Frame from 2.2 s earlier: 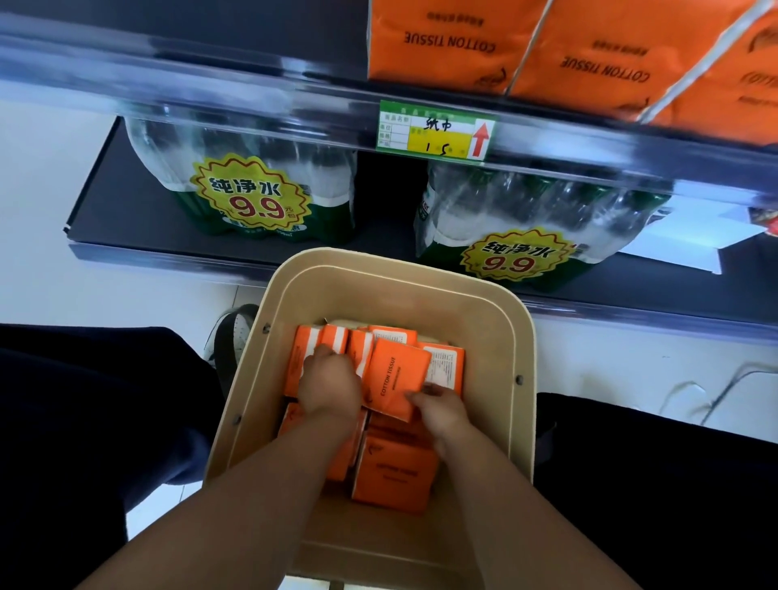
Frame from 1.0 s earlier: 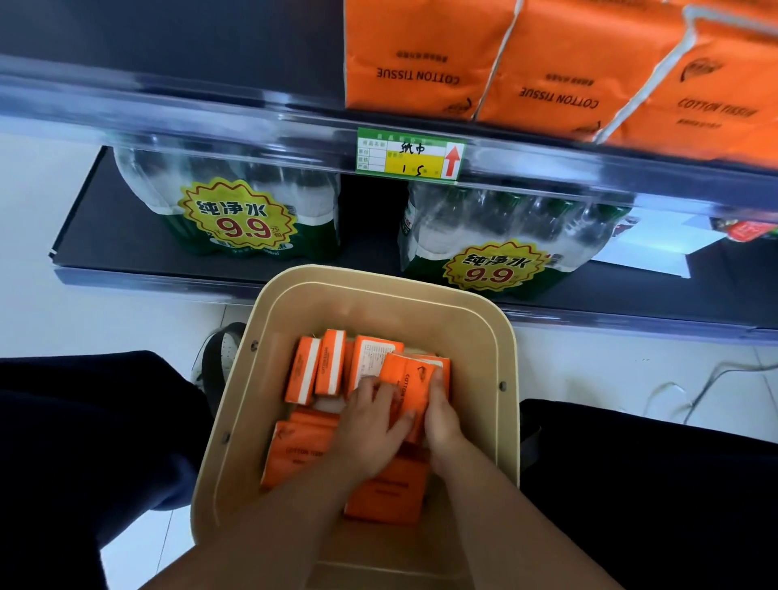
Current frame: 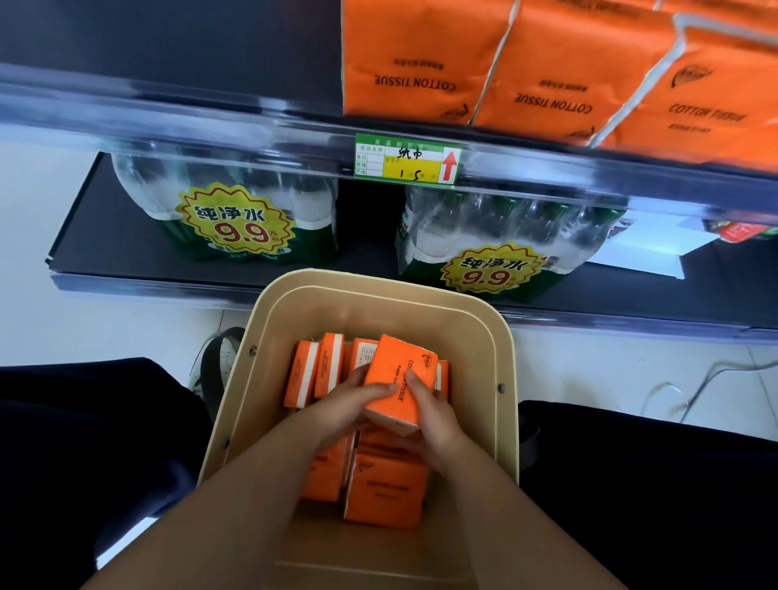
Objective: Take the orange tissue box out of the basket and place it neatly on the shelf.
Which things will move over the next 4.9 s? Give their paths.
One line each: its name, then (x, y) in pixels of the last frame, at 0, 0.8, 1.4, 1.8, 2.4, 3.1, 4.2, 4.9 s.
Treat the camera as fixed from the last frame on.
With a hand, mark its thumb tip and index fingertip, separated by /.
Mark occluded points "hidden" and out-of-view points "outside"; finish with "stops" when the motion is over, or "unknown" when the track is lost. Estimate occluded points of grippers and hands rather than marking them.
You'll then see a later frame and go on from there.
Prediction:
orange tissue pack: (391, 421) (353, 364) (278, 254) outside outside hidden outside outside
orange tissue pack: (400, 380) (392, 329) (408, 258) outside outside outside outside outside
left hand: (400, 387)/(389, 368) (370, 335)/(370, 252) (292, 233)/(316, 201) outside outside outside outside (297, 141)/(255, 36)
right hand: (404, 373)/(405, 384) (397, 361)/(410, 304) (417, 286)/(436, 226) outside outside outside outside (393, 65)/outside

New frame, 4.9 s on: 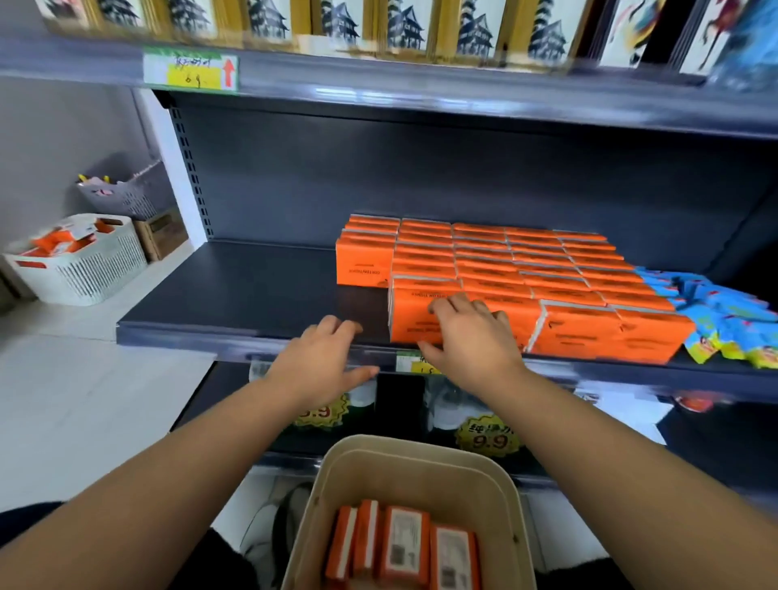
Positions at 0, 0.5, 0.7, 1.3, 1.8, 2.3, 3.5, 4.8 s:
orange tissue pack: outside outside outside outside outside outside (342, 436) (342, 257)
orange tissue pack: hidden outside outside outside outside outside (424, 446) (349, 294)
left hand: (379, 365)/(360, 323) (388, 483)/(380, 437) (378, 523)/(367, 485) outside outside outside (333, 430)/(352, 401) (339, 270)/(341, 249)
right hand: (418, 337)/(431, 307) (439, 465)/(445, 429) (429, 520)/(434, 490) outside outside outside (442, 446)/(426, 413) (360, 291)/(342, 270)

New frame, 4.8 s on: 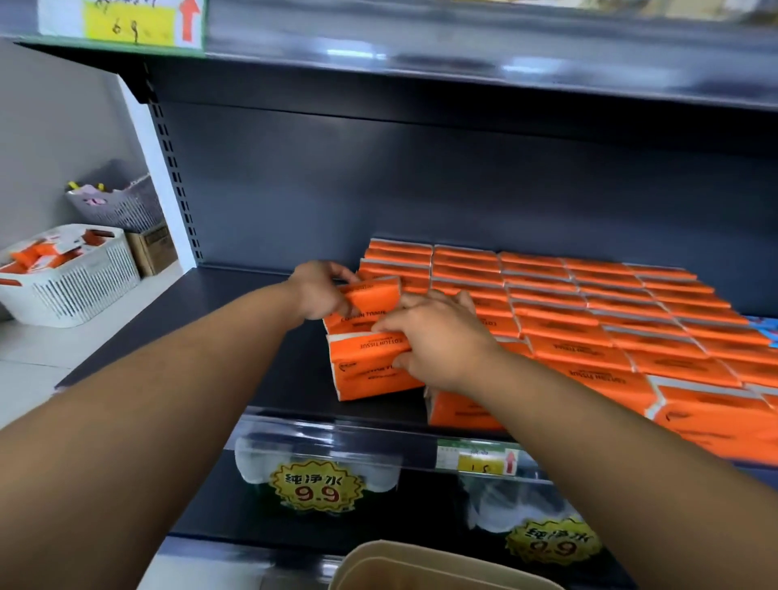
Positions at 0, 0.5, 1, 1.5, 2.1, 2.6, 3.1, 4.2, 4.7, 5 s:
orange tissue pack: (363, 304) (374, 310) (375, 298) (378, 298) (389, 299) stops
orange tissue pack: (374, 364) (376, 365) (379, 340) (379, 336) (380, 327) stops
left hand: (357, 316)/(360, 288) (357, 300)/(354, 289) (352, 327)/(376, 293) (357, 347)/(351, 286) (385, 377)/(398, 301) (434, 565)/(420, 484) outside outside outside outside
right hand: (390, 356)/(364, 323) (392, 350)/(370, 324) (400, 325)/(388, 297) (397, 337)/(402, 288) (484, 372)/(494, 308) (524, 558)/(527, 470) outside outside outside outside

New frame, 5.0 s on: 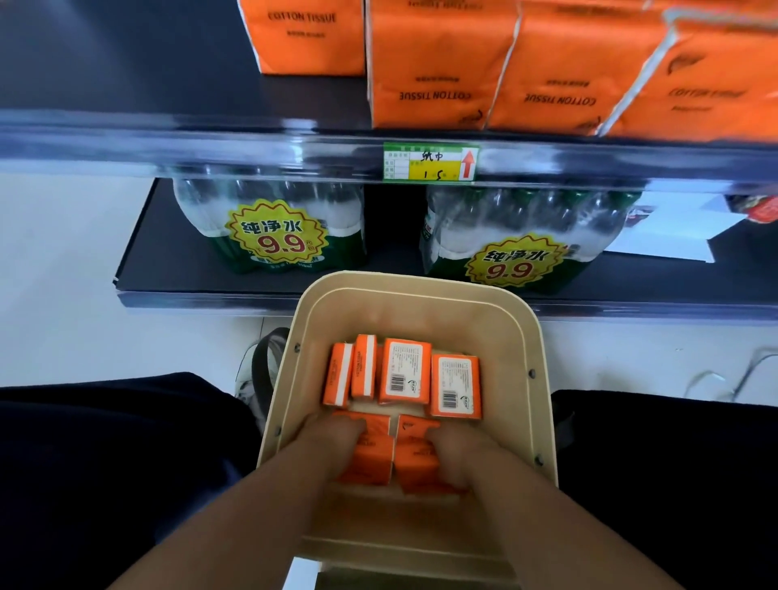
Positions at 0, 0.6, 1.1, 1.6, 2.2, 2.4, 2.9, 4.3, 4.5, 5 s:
orange tissue pack: (362, 448) (348, 402) (225, 70) outside hidden hidden hidden hidden hidden hidden
orange tissue pack: (425, 455) (424, 404) (384, 286) (302, 174) (256, 24) (273, 35) (296, 52) (301, 82) stops
orange tissue pack: hidden (429, 458) (429, 458) (429, 458) (429, 458) (429, 458) (429, 458) (429, 458) (429, 458) (423, 442)
left hand: (367, 437)/(359, 437) (337, 380)/(358, 351) (251, 87)/(281, 33) (243, 30)/outside outside outside outside (404, 352)/(398, 336) (390, 400)/(386, 379) (370, 454)/(364, 414)
right hand: (428, 473)/(424, 447) (448, 411)/(427, 379) (413, 300)/(399, 243) (343, 202)/(323, 115) (275, 13)/outside (299, 22)/outside (331, 50)/outside (444, 344)/(440, 318) (441, 381)/(437, 361) (437, 467)/(422, 434)

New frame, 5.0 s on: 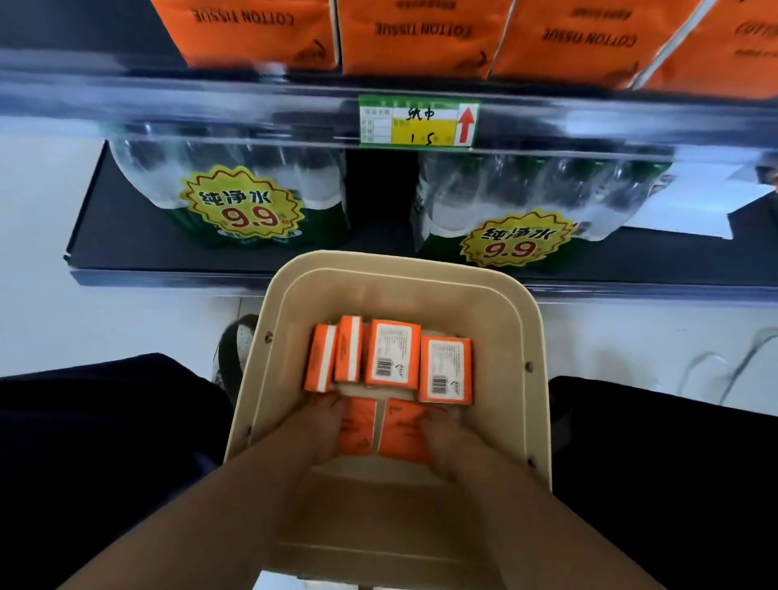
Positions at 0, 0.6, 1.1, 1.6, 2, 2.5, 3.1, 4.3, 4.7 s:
orange tissue pack: (348, 426) (352, 454) (350, 459) (350, 409) (308, 356) (131, 195) outside outside outside
orange tissue pack: (410, 431) (408, 457) (411, 468) (414, 413) (416, 371) (322, 206) hidden outside outside
left hand: (354, 444)/(349, 400) (362, 461)/(353, 418) (351, 462)/(348, 421) (348, 399)/(347, 387) (295, 346)/(310, 313) (131, 172)/(167, 108) outside outside outside
right hand: (424, 455)/(410, 420) (427, 451)/(420, 424) (429, 457)/(417, 434) (426, 409)/(413, 384) (434, 359)/(416, 325) (377, 185)/(329, 109) outside outside outside

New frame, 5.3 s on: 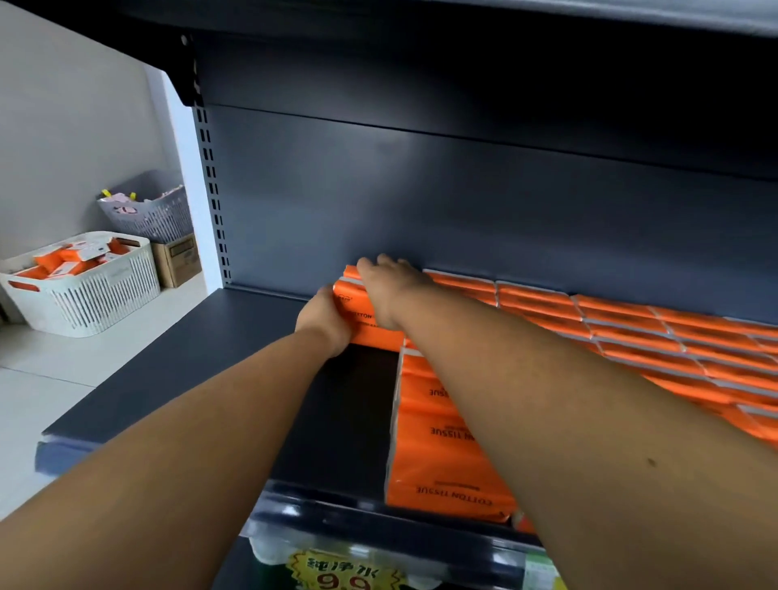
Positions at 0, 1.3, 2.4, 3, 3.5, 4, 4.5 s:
orange tissue pack: (365, 274) (387, 268) (387, 268) hidden hidden hidden hidden
left hand: (349, 312)/(343, 302) (366, 376)/(352, 312) outside outside outside outside outside
right hand: (383, 310)/(367, 267) (439, 359)/(436, 299) outside outside outside outside outside

